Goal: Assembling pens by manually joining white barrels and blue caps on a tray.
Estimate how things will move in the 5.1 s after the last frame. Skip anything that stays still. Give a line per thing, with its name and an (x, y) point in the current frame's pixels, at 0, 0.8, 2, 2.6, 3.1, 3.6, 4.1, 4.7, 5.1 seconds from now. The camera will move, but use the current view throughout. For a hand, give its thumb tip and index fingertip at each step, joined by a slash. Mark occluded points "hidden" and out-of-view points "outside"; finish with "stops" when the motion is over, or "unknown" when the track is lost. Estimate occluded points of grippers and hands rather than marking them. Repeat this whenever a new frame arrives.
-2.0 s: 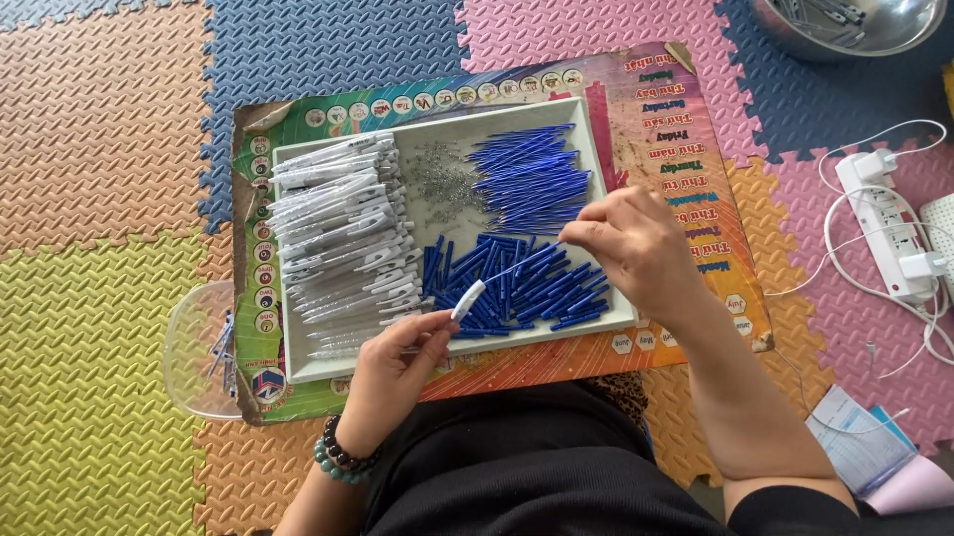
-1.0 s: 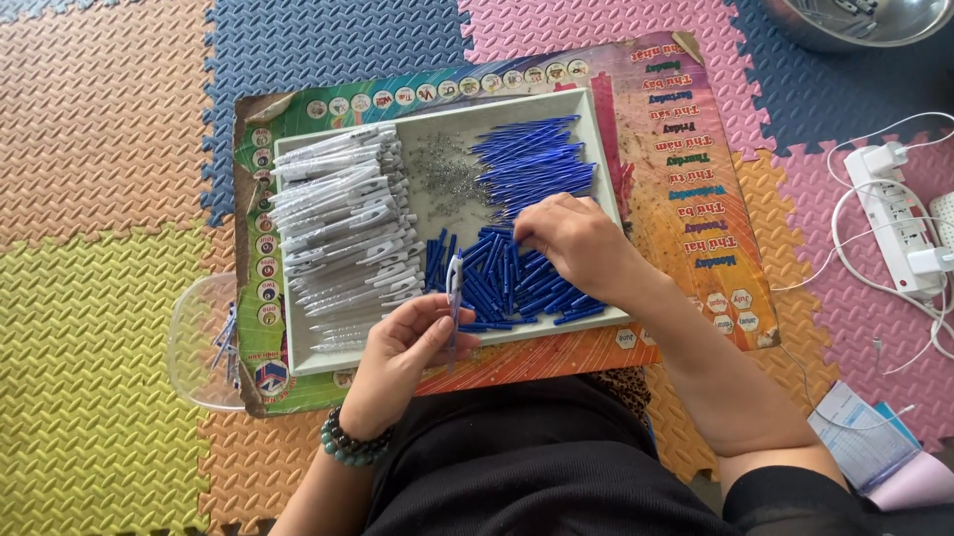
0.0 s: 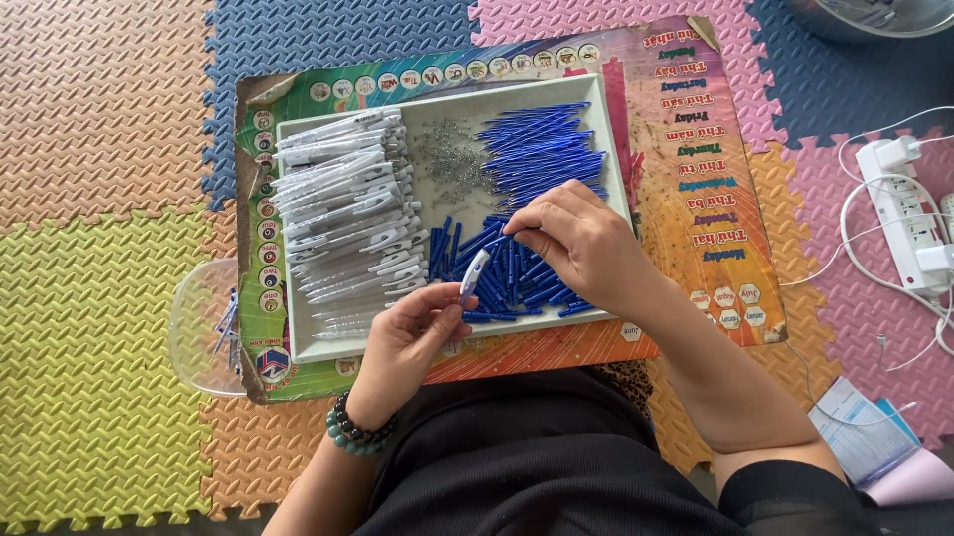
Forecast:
white pen barrel: (464, 295) (467, 301) (466, 305) (172, 305) hidden hidden hidden hidden hidden
white pen barrel: hidden hidden hidden hidden (367, 282) (454, 305) (464, 310) (458, 296) (461, 297)
left hand: (459, 312)/(467, 288) (458, 319)/(469, 292) (458, 323)/(466, 299) (171, 319)/(165, 310) (357, 292)/(362, 278) (457, 324)/(456, 306) (464, 329)/(465, 310) (458, 322)/(459, 301) (458, 323)/(459, 300)
right hand: (516, 233)/(505, 229) (523, 239)/(520, 228) (499, 256)/(491, 255) (482, 204)/(494, 198) (487, 207)/(486, 204) (484, 257)/(488, 244) (486, 272)/(477, 270) (577, 217)/(581, 215) (568, 219)/(564, 214)

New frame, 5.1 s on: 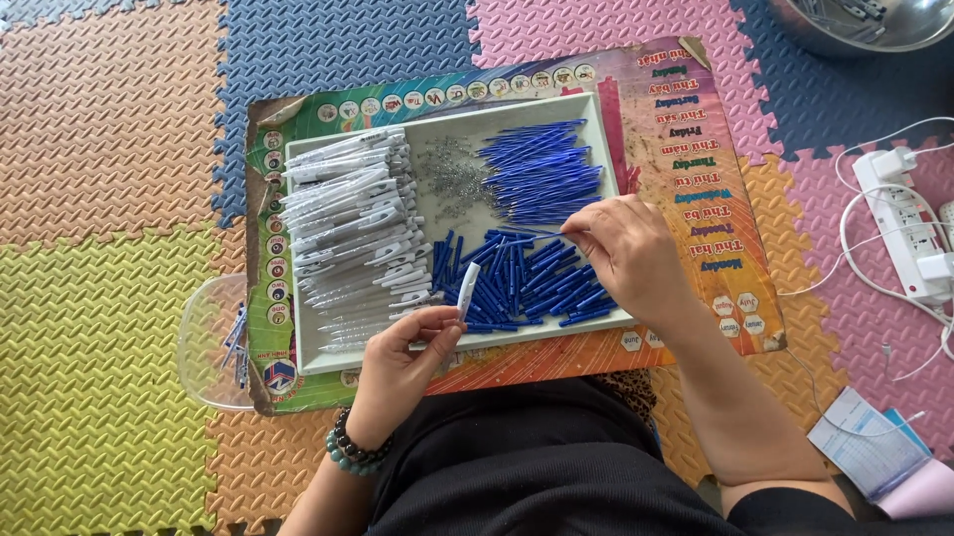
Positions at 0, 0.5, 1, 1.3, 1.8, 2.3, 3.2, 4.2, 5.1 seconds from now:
white pen barrel: (462, 308) (470, 318) (465, 314) (450, 311) (453, 294) (468, 308) (466, 314) (460, 318) (178, 320)
blue pen cap: hidden hidden hidden hidden (504, 231) (506, 229) (499, 257) hidden hidden
left hand: (459, 334)/(460, 312) (462, 340)/(466, 319) (457, 340)/(462, 324) (447, 331)/(455, 319) (449, 303)/(460, 286) (465, 329)/(469, 311) (455, 336)/(461, 317) (450, 342)/(458, 323) (183, 341)/(177, 333)
right hand: (565, 232)/(561, 227) (570, 235)/(552, 234) (518, 239)/(485, 228) (514, 261)/(519, 233) (513, 232)/(504, 220) (508, 230)/(504, 208) (510, 240)/(513, 235) (496, 270)/(496, 273) (471, 217)/(471, 228)

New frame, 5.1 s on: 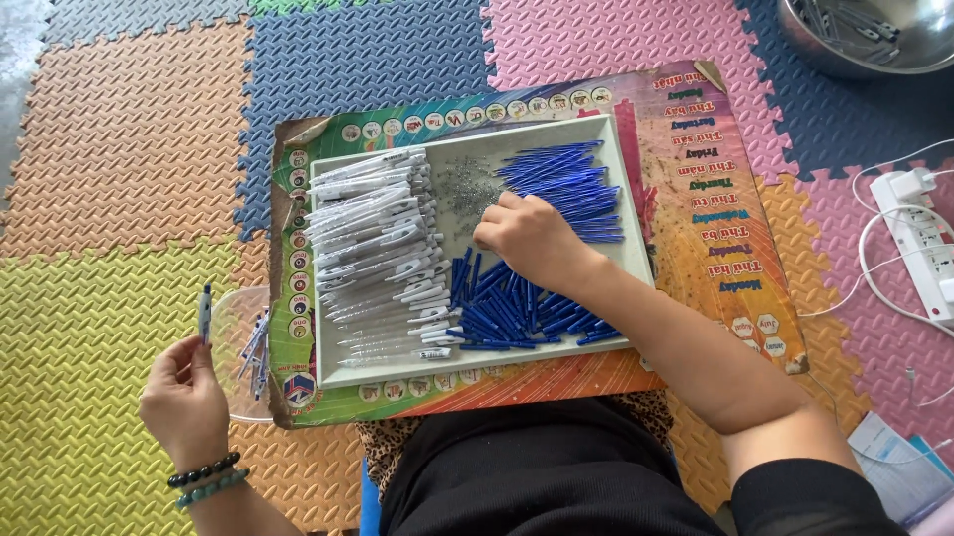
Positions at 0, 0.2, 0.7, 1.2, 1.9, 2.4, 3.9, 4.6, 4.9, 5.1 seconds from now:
white pen barrel: hidden hidden (397, 301) (460, 333) (467, 339) (465, 339) (472, 338) (489, 339) stops
small metal spring: hidden hidden (522, 244) (506, 277) hidden hidden hidden hidden hidden hidden
left hand: (208, 352)/(203, 343) (228, 338)/(213, 328) (391, 310)/(392, 296) (461, 349)/(469, 329) (466, 352)/(477, 329) (466, 351)/(472, 318) (474, 353)/(479, 321) (487, 349)/(495, 313) stops
right hand: (491, 233)/(490, 245) (485, 237)/(495, 238) (522, 252)/(509, 238) (510, 291)/(512, 277) (569, 250)/(566, 241) (593, 264)/(591, 257) (538, 283)/(535, 278) (544, 283)/(540, 281) (544, 279)/(534, 271) (533, 285)/(528, 279)

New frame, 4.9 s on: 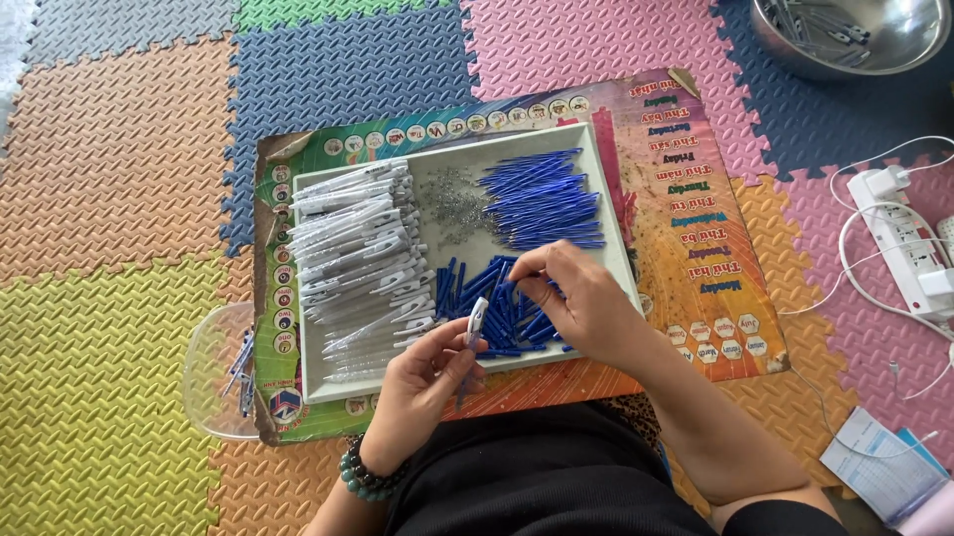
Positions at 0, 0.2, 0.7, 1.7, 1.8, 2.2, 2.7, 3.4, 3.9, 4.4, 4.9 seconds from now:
white pen barrel: (470, 344) (468, 342) (473, 346) (470, 340) (469, 342) (467, 344) (469, 352) (469, 356) (475, 362) (468, 367) (455, 370)
blue pen cap: (505, 283) (497, 295) (500, 289) (493, 300) (492, 298) hidden hidden hidden hidden hidden (478, 307)
left hand: (470, 358)/(474, 323) (468, 358)/(474, 322) (469, 360)/(479, 326) (465, 359)/(476, 331) (467, 358)/(478, 332) (465, 358)/(475, 332) (465, 366)/(476, 343) (471, 371)/(480, 343) (475, 378)/(478, 348) (472, 375)/(475, 346) (459, 370)/(466, 342)
right hand: (524, 284)/(514, 277) (513, 291)/(508, 285) (514, 273)/(500, 265) (504, 296)/(490, 292) (502, 295)/(490, 293) (494, 297)/(499, 303) (496, 303)/(486, 304) (492, 305)/(497, 316) (491, 301)/(510, 327) (490, 304)/(489, 321) (481, 291)/(483, 300)

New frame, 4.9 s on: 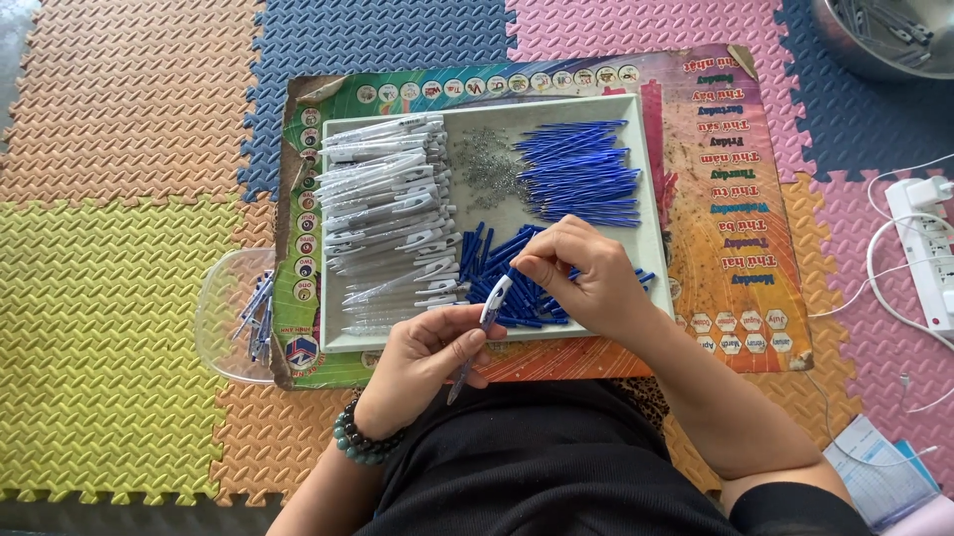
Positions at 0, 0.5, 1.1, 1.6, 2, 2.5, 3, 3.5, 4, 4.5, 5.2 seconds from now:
white pen barrel: (480, 333) (262, 287) hidden hidden hidden hidden hidden hidden hidden hidden hidden
white pen barrel: hidden hidden (392, 281) (420, 277) (480, 295) (494, 304) (481, 299) (482, 302) (490, 307) (481, 310) (474, 301)
thin blue ink refill: hidden hidden hidden hidden hidden hidden (579, 227) (582, 222) (566, 255) hidden hidden
left hand: (483, 335)/(490, 308) (276, 291)/(269, 269) (376, 301)/(381, 293) (410, 295)/(420, 273) (471, 318)/(480, 294) (484, 324)/(493, 302) (471, 323)/(480, 298) (470, 329)/(480, 304) (476, 335)/(488, 311) (467, 331)/(479, 310) (463, 323)/(476, 302)
right hand: (517, 256)/(517, 266) (542, 197)/(544, 195) (473, 242)/(490, 239) (497, 219)/(484, 215) (513, 243)/(516, 228) (526, 262)/(527, 256) (614, 231)/(619, 226) (612, 223)/(613, 220) (603, 242)/(598, 234) (523, 262)/(503, 238) (524, 248)/(509, 191)

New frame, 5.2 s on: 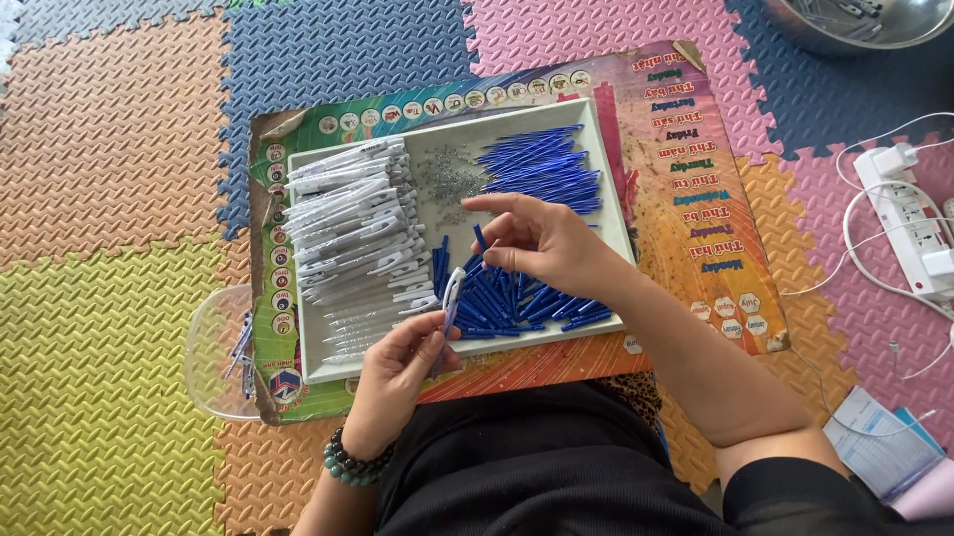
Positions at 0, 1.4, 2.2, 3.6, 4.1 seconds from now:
blue pen cap: (481, 243) (486, 262) hidden hidden hidden
left hand: (438, 340)/(450, 318) (450, 346)/(459, 324) (450, 344)/(457, 318) (338, 323)/(341, 310) (380, 314)/(384, 303)
right hand: (487, 261)/(466, 208) (495, 247)/(498, 241) (487, 269)/(480, 268) (494, 212)/(498, 214) (499, 224)/(495, 218)

